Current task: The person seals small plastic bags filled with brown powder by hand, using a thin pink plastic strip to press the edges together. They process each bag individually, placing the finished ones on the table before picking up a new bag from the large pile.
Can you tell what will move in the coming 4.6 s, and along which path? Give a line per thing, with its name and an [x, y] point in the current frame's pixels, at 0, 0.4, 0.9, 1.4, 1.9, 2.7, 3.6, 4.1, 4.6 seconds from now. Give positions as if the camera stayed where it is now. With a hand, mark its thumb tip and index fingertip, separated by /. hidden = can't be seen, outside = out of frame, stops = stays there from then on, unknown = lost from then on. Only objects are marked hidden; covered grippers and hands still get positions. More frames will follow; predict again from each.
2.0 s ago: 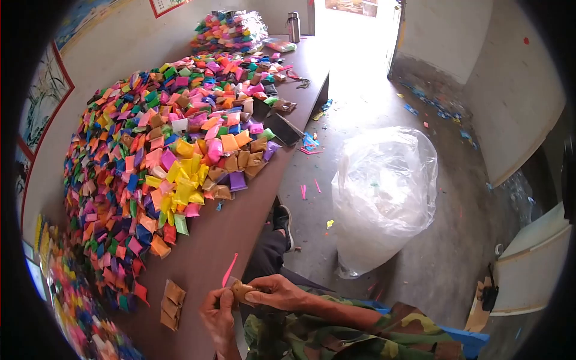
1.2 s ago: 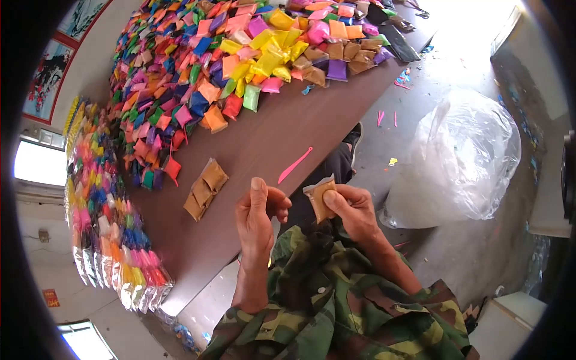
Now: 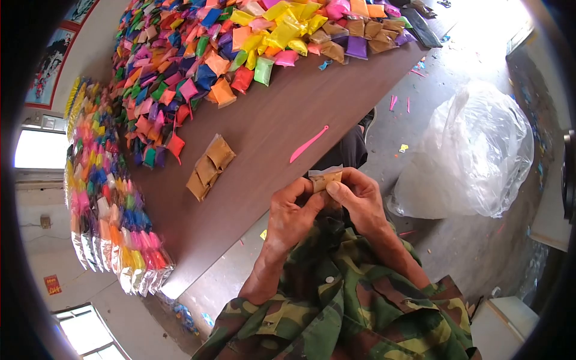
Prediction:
small brown-filled plastic bag: [326, 183] [327, 182] [327, 184] [322, 184] [317, 177] [319, 186] [310, 191] [312, 186] [309, 186]
left hand: [325, 195]/[322, 193] [321, 192]/[319, 188] [323, 192]/[319, 187] [315, 191]/[315, 191] [311, 193]/[310, 199] [312, 196]/[313, 192] [304, 198]/[305, 196] [301, 198]/[302, 199] [306, 201]/[304, 195]
right hand: [333, 182]/[326, 179] [332, 183]/[326, 178] [332, 181]/[325, 178] [329, 184]/[321, 178] [322, 187]/[317, 169] [322, 189]/[316, 182] [313, 191]/[309, 189] [316, 186]/[311, 181] [317, 186]/[314, 179]

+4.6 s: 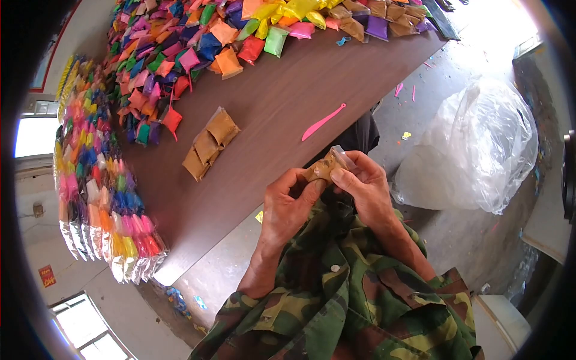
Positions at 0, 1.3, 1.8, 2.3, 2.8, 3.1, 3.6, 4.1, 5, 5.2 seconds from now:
small brown-filled plastic bag: [326, 167] [326, 177] [323, 174] [325, 177] [314, 176] [323, 179] [319, 176] [319, 178] [320, 184] [315, 184]
left hand: [322, 184]/[318, 177] [313, 178]/[309, 180] [323, 180]/[318, 173] [324, 182]/[320, 175] [314, 186]/[310, 180] [314, 185]/[313, 183] [320, 189]/[315, 181] [312, 184]/[310, 177] [312, 186]/[309, 185] [308, 185]/[306, 184]
right hand: [336, 168]/[331, 159] [322, 180]/[322, 168] [331, 172]/[325, 169] [338, 161]/[327, 168] [324, 176]/[315, 169] [333, 174]/[324, 167] [329, 176]/[322, 169] [325, 175]/[321, 169] [320, 182]/[315, 179] [318, 179]/[313, 177]

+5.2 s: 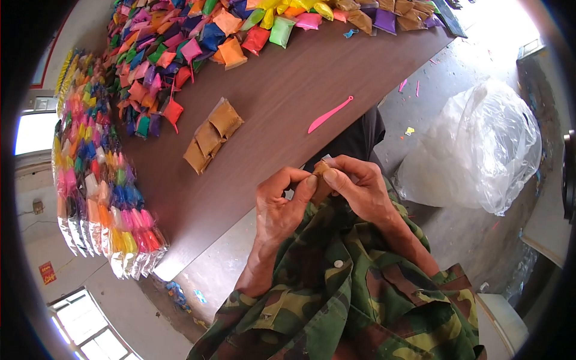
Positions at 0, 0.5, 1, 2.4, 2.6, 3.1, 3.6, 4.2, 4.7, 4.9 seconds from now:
small brown-filled plastic bag: [322, 179] [316, 172] [316, 181] [316, 165] [318, 165] [326, 170] [319, 182] [322, 189] [332, 163] [342, 151]
left hand: [315, 181]/[312, 179] [310, 180]/[309, 181] [311, 179]/[309, 178] [313, 182]/[310, 176] [312, 185]/[309, 180] [323, 193]/[319, 191] [311, 180]/[309, 176] [309, 182]/[308, 182] [327, 179]/[322, 172] [330, 169]/[324, 162]
right hand: [325, 175]/[320, 172] [325, 178]/[320, 163] [325, 182]/[317, 170] [328, 173]/[321, 168] [326, 170]/[319, 166] [334, 168]/[321, 166] [324, 182]/[320, 181] [328, 180]/[322, 182] [342, 151]/[329, 151] [353, 138]/[340, 136]

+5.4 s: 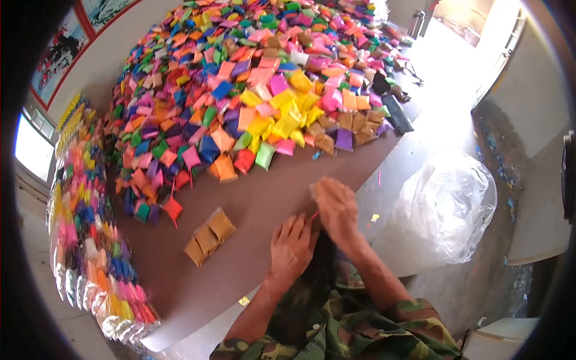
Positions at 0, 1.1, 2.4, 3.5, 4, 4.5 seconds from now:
small brown-filled plastic bag: [316, 191] [299, 196] [305, 194] [311, 192] stops
left hand: [317, 235]/[311, 219] [298, 251]/[288, 233] [302, 253]/[290, 235] [297, 246]/[290, 232] [295, 246]/[287, 232] [290, 252]/[288, 239]
right hand: [322, 201]/[321, 186] [304, 220]/[300, 195] [305, 222]/[309, 195] [281, 348]/[249, 310] [245, 344]/[213, 296] [238, 276]/[228, 260]

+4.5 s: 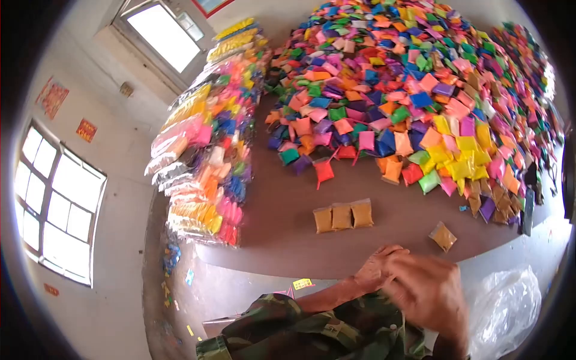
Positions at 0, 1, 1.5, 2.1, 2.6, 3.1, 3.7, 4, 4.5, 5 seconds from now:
small brown-filled plastic bag: [443, 237] [444, 234] [439, 235] [438, 235] [437, 235] [431, 245] [431, 244] [427, 248] [404, 248] [328, 247]
thin pink plastic tool: [413, 257] [415, 257] [414, 256] [413, 256] [415, 256] [404, 257] [400, 253] [393, 255] stops
left hand: [400, 272]/[406, 262] [407, 259]/[409, 255] [406, 259]/[408, 256] [405, 260]/[407, 256] [406, 260]/[408, 256] [394, 260]/[397, 256] [388, 262]/[392, 257] [381, 262]/[384, 259] [383, 259]/[381, 259] [323, 244]/[318, 244]
right hand: [391, 283]/[394, 267] [436, 256]/[444, 239] [430, 255]/[443, 236] unknown

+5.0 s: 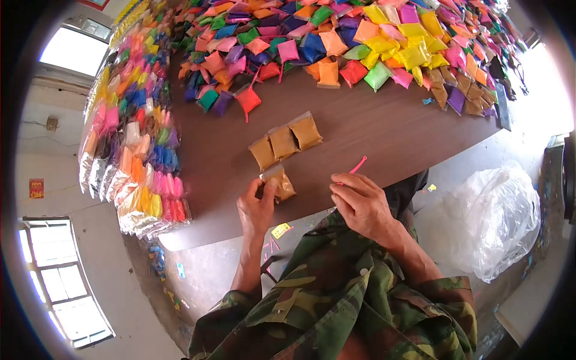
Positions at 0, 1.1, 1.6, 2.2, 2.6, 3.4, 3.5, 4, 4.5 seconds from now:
thin pink plastic tool: [356, 168] [352, 173] [351, 174] [370, 166] stops
small brown-filled plastic bag: [439, 94] [439, 94] [439, 93] [398, 157] [383, 182] [385, 187] [388, 188] [391, 189] [390, 196]
left hand: [272, 182]/[268, 184] [340, 188]/[335, 186] [338, 180]/[334, 178] [380, 177]/[371, 155] [385, 177]/[382, 176] [390, 186]/[388, 183] [393, 191]/[391, 184] [397, 191]/[396, 186] [392, 188]/[388, 189]
right hand: [337, 197]/[337, 188] [472, 124]/[475, 116] [441, 103]/[448, 91] [416, 160]/[412, 154] [396, 189]/[392, 174] [394, 194]/[390, 186] [396, 194]/[393, 186] [402, 196]/[396, 188] [420, 190]/[418, 184]

